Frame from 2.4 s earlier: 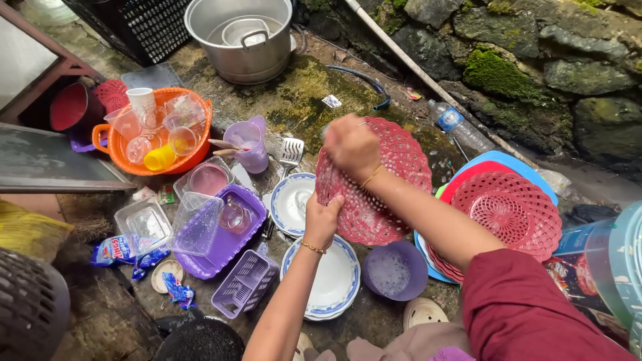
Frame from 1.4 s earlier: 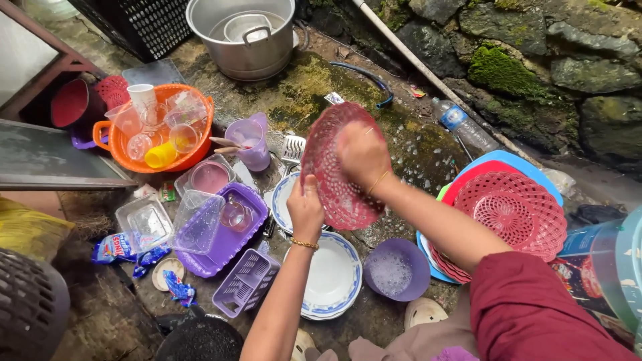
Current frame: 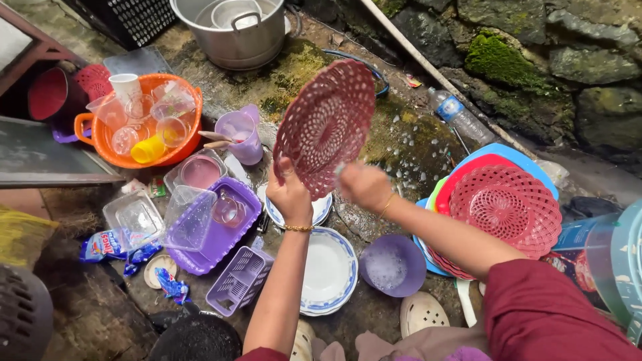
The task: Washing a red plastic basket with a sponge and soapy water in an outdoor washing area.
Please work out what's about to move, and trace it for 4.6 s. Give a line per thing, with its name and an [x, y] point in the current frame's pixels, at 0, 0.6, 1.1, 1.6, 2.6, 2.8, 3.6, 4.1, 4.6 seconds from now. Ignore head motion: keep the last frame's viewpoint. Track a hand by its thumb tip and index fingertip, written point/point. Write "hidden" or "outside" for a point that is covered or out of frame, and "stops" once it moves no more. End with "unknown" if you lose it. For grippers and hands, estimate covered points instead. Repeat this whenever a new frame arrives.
red perforated plastic basket: [324, 129] [331, 151] [360, 167] [372, 177] [372, 181] [376, 188] [348, 169] [354, 171] [362, 173]
light blue-green sponge: [342, 172] [343, 163] [383, 110] [353, 106] [349, 131] [344, 140] [321, 178] [324, 163] [332, 125]
left hand: [281, 154]/[290, 152] [292, 168]/[299, 168] [341, 171]/[339, 158] [342, 179]/[342, 174] [344, 188]/[348, 162] [341, 197]/[347, 166] [297, 160]/[319, 162] [306, 164]/[325, 157] [324, 161]/[331, 137]
right hand: [339, 181]/[347, 181] [348, 164]/[354, 154] [377, 108]/[385, 101] [351, 109]/[355, 101] [342, 129]/[346, 126] [328, 147]/[335, 144] [314, 181]/[314, 170] [318, 166]/[321, 153] [336, 116]/[337, 116]

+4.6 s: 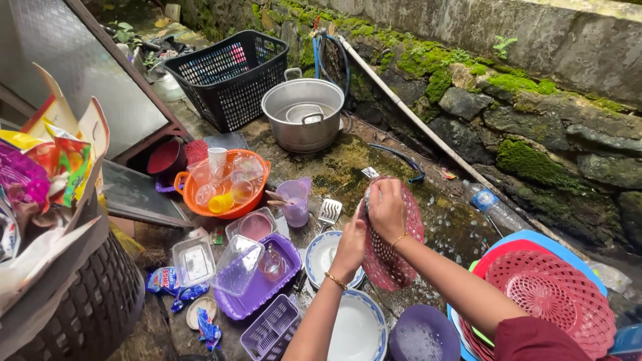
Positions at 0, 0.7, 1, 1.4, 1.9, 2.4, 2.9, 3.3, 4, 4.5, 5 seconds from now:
red perforated plastic basket: [391, 235] [406, 244] [395, 231] [401, 233] [394, 236] [391, 235] [403, 240] [397, 238] [385, 225] [401, 240] [389, 230]
light blue-green sponge: [368, 196] [388, 184] [380, 195] [367, 212] [359, 222] [365, 207] [372, 193] [364, 200] [375, 184] [376, 185] [347, 225]
left hand: [359, 219]/[366, 204] [370, 222]/[376, 208] [361, 212]/[370, 202] [368, 213]/[374, 216] [355, 220]/[364, 215] [349, 222]/[359, 211] [358, 229]/[368, 218] [353, 229]/[361, 217] [350, 227]/[357, 214] [361, 232]/[364, 219] [340, 222]/[359, 224]
right hand: [372, 189]/[373, 189] [386, 178]/[389, 176] [365, 200]/[366, 198] [364, 213]/[370, 212] [358, 219]/[361, 218] [380, 189]/[384, 187] [372, 196]/[377, 195] [367, 200]/[371, 198] [374, 183]/[377, 184] [378, 186]/[378, 184] [343, 222]/[345, 214]

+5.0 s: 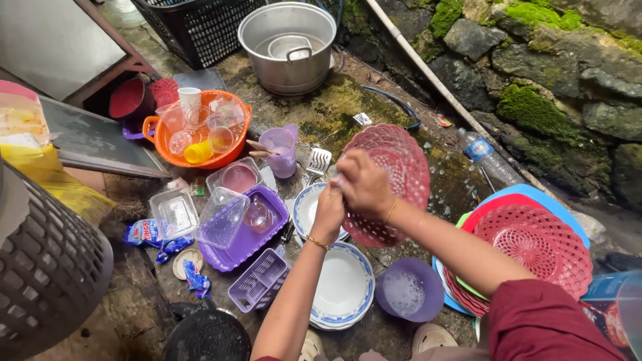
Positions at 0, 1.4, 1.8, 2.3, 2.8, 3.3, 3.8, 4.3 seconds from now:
red perforated plastic basket: [384, 186] [394, 210] [394, 209] [377, 196] [362, 165] [388, 189] [394, 195] [397, 203]
light blue-green sponge: [339, 180] [391, 138] [389, 139] [393, 151] [396, 161] [397, 152] [398, 142] [399, 132]
left hand: [331, 177]/[352, 178] [366, 216]/[360, 184] [365, 213]/[366, 188] [354, 205]/[348, 178] [343, 190]/[332, 161] [366, 214]/[369, 201] [367, 222]/[369, 210] [372, 226]/[375, 217]
right hand: [335, 177]/[338, 168] [393, 140]/[394, 138] [389, 142]/[393, 138] [363, 165]/[363, 163] [393, 144]/[394, 145] [342, 187]/[342, 178] [363, 159]/[368, 152] [397, 133]/[402, 130]

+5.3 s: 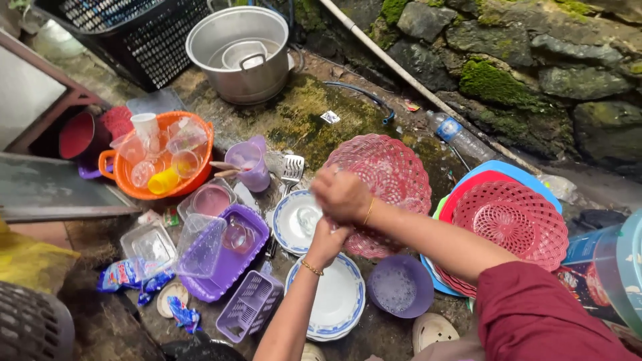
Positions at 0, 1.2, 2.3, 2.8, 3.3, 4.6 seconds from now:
red perforated plastic basket: [377, 196] [364, 194] [374, 207] [371, 198] [350, 186] [310, 154]
light blue-green sponge: hidden hidden [363, 134] [341, 161] [319, 187] [337, 176]
left hand: [349, 228]/[351, 216] [338, 226]/[342, 210] [348, 227]/[351, 220] [348, 224]/[349, 217] [328, 219]/[332, 209] [302, 197]/[302, 196]
right hand: [313, 193]/[316, 188] [298, 189]/[302, 183] [361, 136]/[363, 131] [333, 159]/[340, 149] [314, 192]/[321, 186] [334, 177]/[340, 175]

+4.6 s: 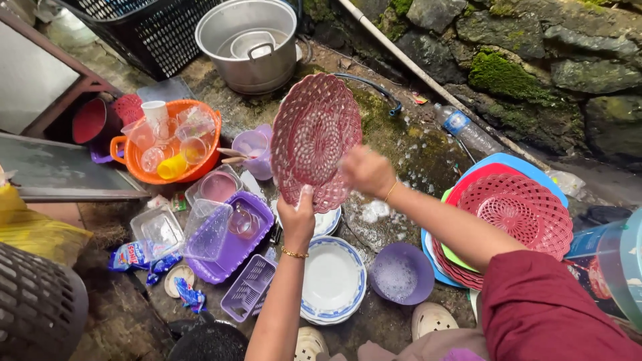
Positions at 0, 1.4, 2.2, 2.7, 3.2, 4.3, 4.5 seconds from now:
red perforated plastic basket: [317, 142] [366, 176] [369, 176] [369, 180] [382, 195] [354, 172] [326, 155]
light blue-green sponge: [344, 166] hidden [365, 118] [367, 125] [347, 153] hidden hidden
left hand: [309, 185]/[309, 184] [341, 206]/[345, 199] [349, 208]/[340, 177] [349, 209]/[345, 176] [350, 212]/[346, 179] [329, 189]/[322, 158] [313, 189]/[300, 160]
right hand: [341, 167]/[346, 165] [354, 123]/[360, 121] [365, 121]/[368, 116] [367, 123]/[369, 119] [347, 150]/[351, 145] [326, 150]/[327, 148] [343, 153]/[345, 150]

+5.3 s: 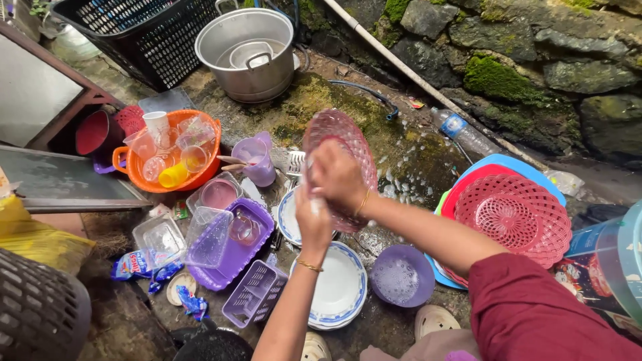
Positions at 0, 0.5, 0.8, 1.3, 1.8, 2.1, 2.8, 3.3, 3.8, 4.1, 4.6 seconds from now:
red perforated plastic basket: [340, 170] [322, 153] [341, 171] [357, 185] [351, 177] [320, 152] [339, 163] [308, 121] [338, 92] [360, 76] [412, 182]
light blue-green sponge: [310, 166] [301, 193] [305, 169] [347, 135] [333, 137] [327, 149] [314, 175] [322, 177] [381, 129] [419, 99] [442, 96]
left hand: [317, 190]/[307, 165] [300, 184]/[288, 161] [311, 191]/[308, 168] [327, 196]/[325, 167] [331, 197]/[325, 165] [314, 186]/[297, 157] [314, 192]/[315, 169] [261, 158]/[267, 137] [289, 88]/[295, 84] [303, 79]/[313, 67] [385, 142]/[393, 137]
right hand: [305, 175]/[315, 160] [306, 189]/[303, 184] [307, 166]/[306, 159] [350, 129]/[349, 129] [332, 135]/[332, 131] [315, 189]/[317, 179] [312, 168]/[312, 164] [321, 182]/[326, 174] [372, 118]/[382, 118] [406, 94]/[423, 95] [437, 88]/[445, 89]

